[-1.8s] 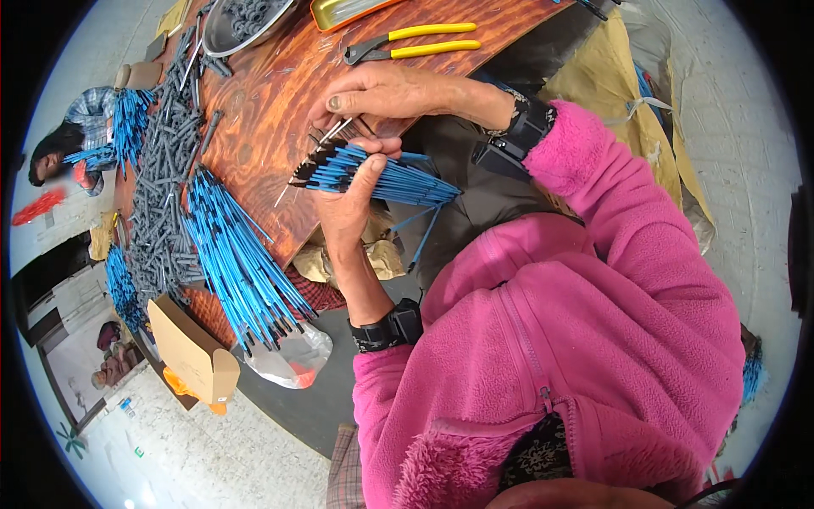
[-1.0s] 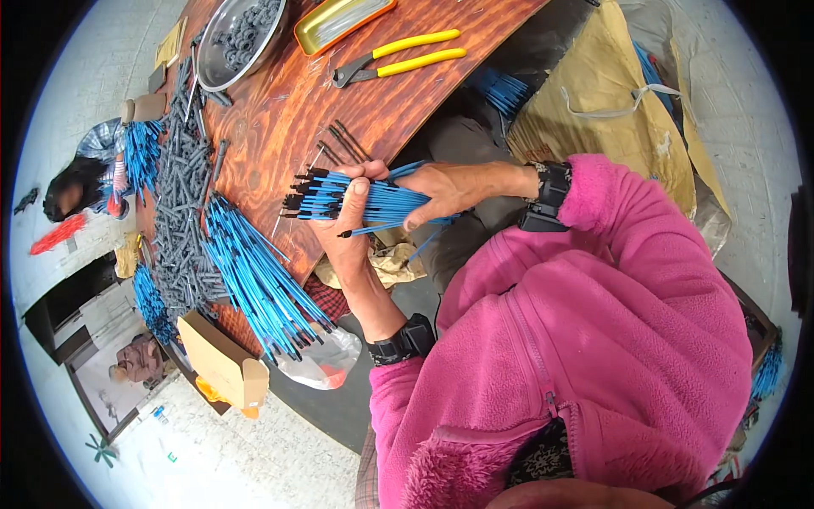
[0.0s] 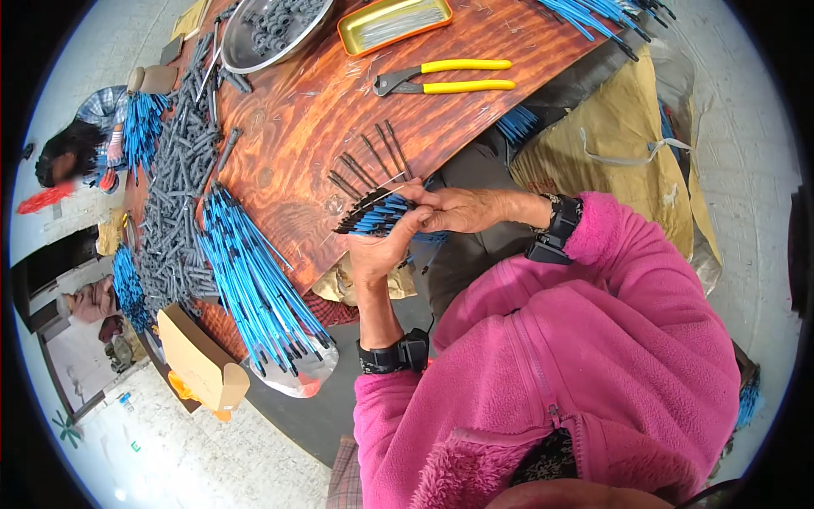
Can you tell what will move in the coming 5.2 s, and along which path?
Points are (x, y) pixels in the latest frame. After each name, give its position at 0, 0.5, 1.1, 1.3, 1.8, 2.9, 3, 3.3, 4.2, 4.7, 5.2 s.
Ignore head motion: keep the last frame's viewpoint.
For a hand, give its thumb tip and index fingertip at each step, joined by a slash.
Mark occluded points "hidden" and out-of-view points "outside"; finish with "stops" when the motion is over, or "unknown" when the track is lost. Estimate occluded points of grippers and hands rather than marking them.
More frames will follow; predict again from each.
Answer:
bundle of blue umbrella ribs with black tips: (385, 216) (391, 214) (402, 207) (410, 204) (411, 196) (405, 195) (406, 192) (410, 206) (411, 202) (407, 198) (418, 194)
yellow-handled cutting pliers: (439, 79) (439, 79) (439, 79) (439, 79) (439, 79) (439, 79) (439, 79) (439, 79) (434, 78) (560, 22) (560, 22)
left hand: (424, 210)/(417, 190) (419, 205)/(412, 183) (431, 197)/(426, 176) (441, 194)/(438, 173) (447, 188)/(445, 167) (434, 174)/(431, 156) (437, 177)/(434, 159) (447, 199)/(443, 177) (437, 181)/(429, 159) (445, 190)/(441, 169) (450, 190)/(442, 156)
right hand: (415, 230)/(387, 204) (439, 221)/(422, 209) (404, 150)/(388, 149) (400, 151)/(386, 151) (394, 147)/(377, 149) (378, 131)/(382, 115) (381, 133)/(385, 118) (383, 143)/(391, 131) (450, 84)/(442, 63) (452, 24)/(446, 14) (400, 18)/(406, 10)

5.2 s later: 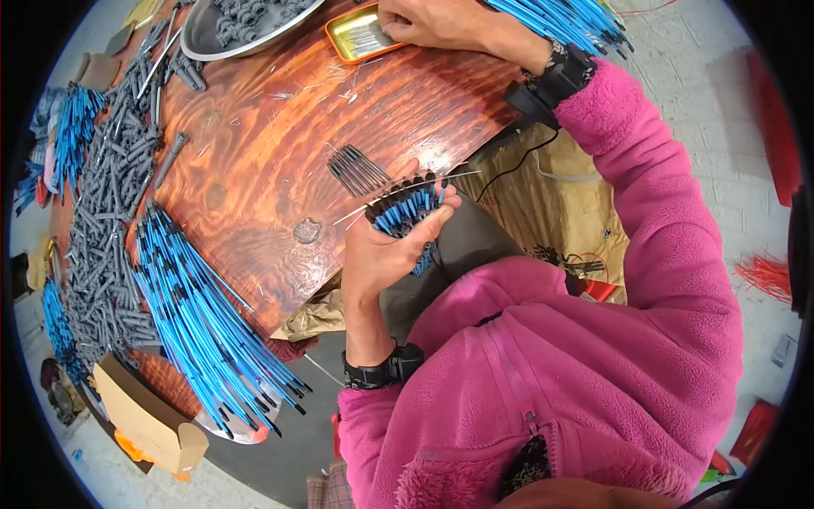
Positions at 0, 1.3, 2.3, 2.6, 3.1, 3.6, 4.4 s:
left hand: (445, 212)/(436, 175) (451, 212)/(430, 166) (450, 214)/(436, 173) (450, 214)/(439, 177) (450, 216)/(451, 205) (450, 216)/(451, 203) (446, 216)/(444, 189)
right hand: (393, 24)/(399, 17) (395, 124)/(381, 122) (402, 130)/(383, 121) (399, 132)/(382, 125) (403, 133)/(385, 124) (402, 133)/(385, 125) (396, 137)/(386, 126)

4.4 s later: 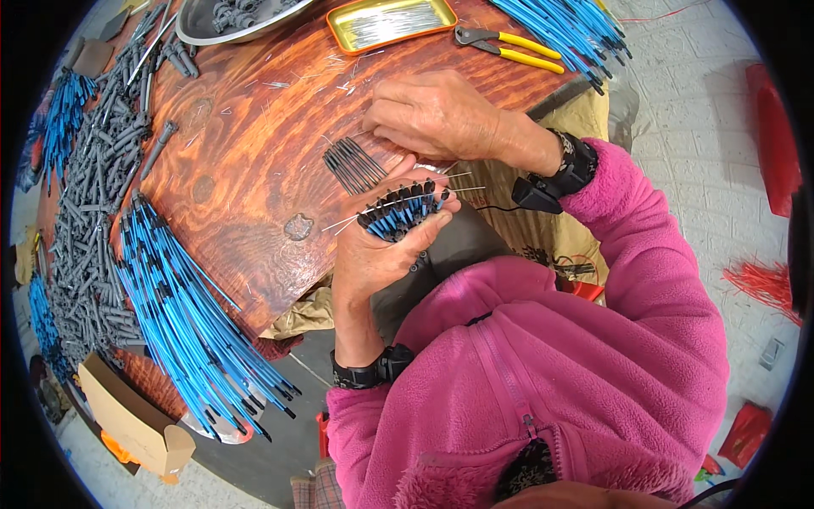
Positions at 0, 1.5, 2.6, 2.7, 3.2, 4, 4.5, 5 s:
bundle of blue umbrella ribs with black tips: (401, 216) (399, 220) (397, 222) (396, 223) (395, 222) (397, 269) (386, 261) (378, 244)
thin metal wire: (355, 135) (342, 138) (336, 141) (336, 141) (333, 139) hidden hidden hidden
left hand: (443, 215)/(441, 187) (444, 218)/(439, 193) (442, 217)/(435, 176) (441, 216)/(431, 171) (440, 215)/(424, 165) (444, 260)/(441, 238) (425, 246)/(415, 223) (416, 231)/(405, 210)
right hand: (393, 132)/(383, 120) (381, 147)/(361, 127) (371, 143)/(348, 132) (371, 142)/(350, 131) (372, 142)/(347, 129) (377, 175)/(348, 162) (367, 170)/(340, 153) (349, 147)/(339, 137)

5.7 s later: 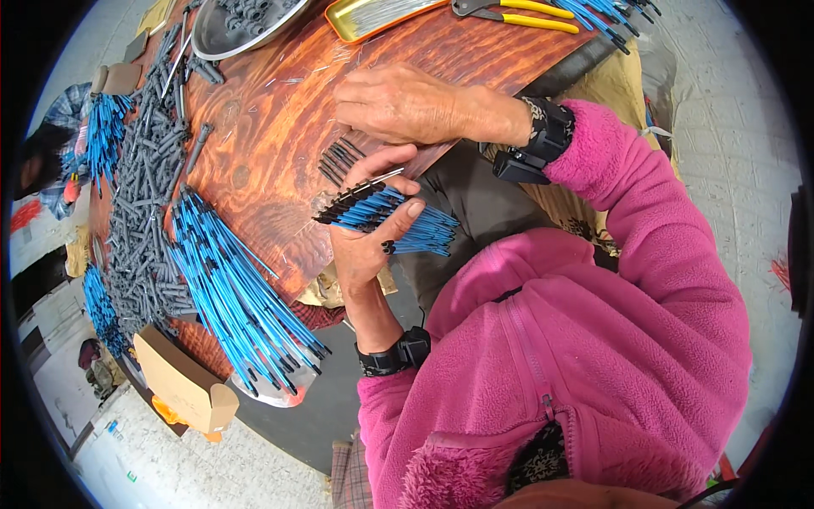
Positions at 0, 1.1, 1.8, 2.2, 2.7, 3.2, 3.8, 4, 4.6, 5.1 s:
left hand: (428, 206)/(404, 155) (425, 202)/(396, 164) (427, 208)/(407, 176) (427, 208)/(407, 175) (426, 209)/(409, 181) (425, 207)/(402, 171) stops
right hand: (361, 131)/(357, 119) (364, 137)/(353, 121) (362, 133)/(350, 120) (361, 133)/(352, 120) (358, 134)/(355, 118) (356, 139)/(344, 130) (360, 139)/(339, 132) (357, 139)/(339, 132) (371, 126)/(347, 120) (368, 135)/(346, 123)

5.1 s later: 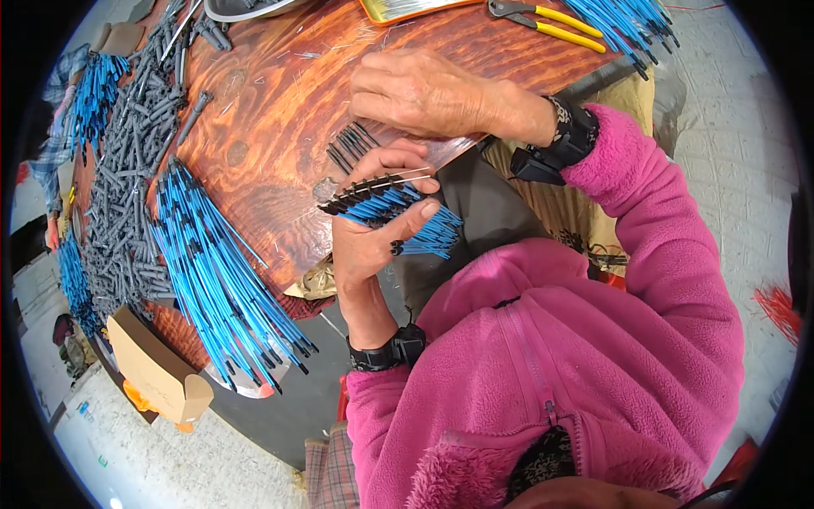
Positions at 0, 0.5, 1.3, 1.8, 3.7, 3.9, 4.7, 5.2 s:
bundle of blue umbrella ribs with black tips: (396, 214) (395, 213) (395, 213) (398, 207) (405, 208) (408, 204) (414, 208) (425, 210)
left hand: (440, 210)/(421, 168) (440, 207)/(422, 165) (441, 207)/(422, 167) (442, 199)/(419, 156) (449, 195)/(435, 168) (440, 189)/(431, 168) (413, 174)/(402, 155) (443, 178)/(432, 157)
right hand: (382, 123)/(361, 107) (376, 131)/(337, 133) (372, 131)/(332, 136) (374, 137)/(339, 139) (372, 115)/(360, 101) (368, 115)/(360, 100) (353, 107)/(346, 98) (385, 111)/(376, 100)

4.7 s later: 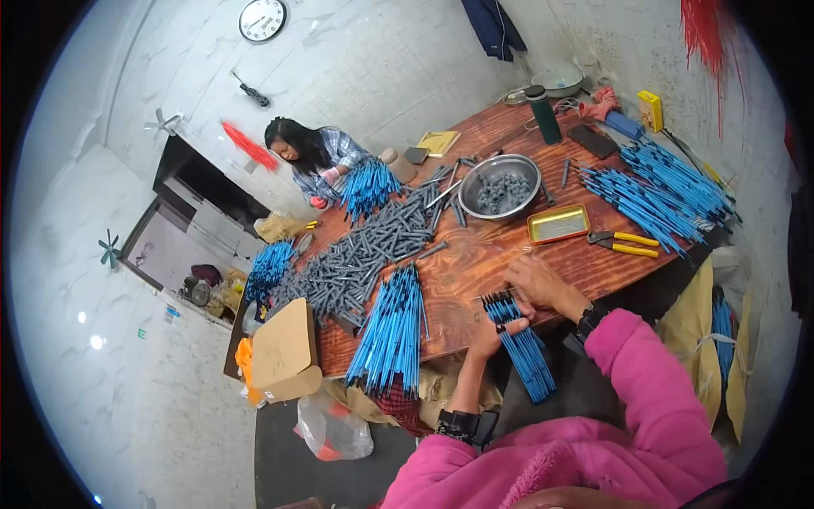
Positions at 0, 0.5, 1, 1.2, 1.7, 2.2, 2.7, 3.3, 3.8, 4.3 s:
left hand: (525, 323)/(524, 313) (538, 329)/(538, 318) (540, 323)/(542, 315) (540, 329)/(541, 318) (535, 331)/(536, 318) (538, 332)/(539, 320) (540, 330)/(541, 320) (537, 329)/(537, 319) (536, 325)/(536, 315) (534, 322)/(533, 311)
right hand: (512, 283)/(510, 277) (527, 291)/(524, 283) (527, 282)/(522, 274) (528, 284)/(522, 279) (516, 289)/(504, 287) (518, 290)/(502, 287) (518, 295)/(497, 294) (514, 292)/(500, 291) (530, 298)/(521, 293) (521, 297)/(514, 292)

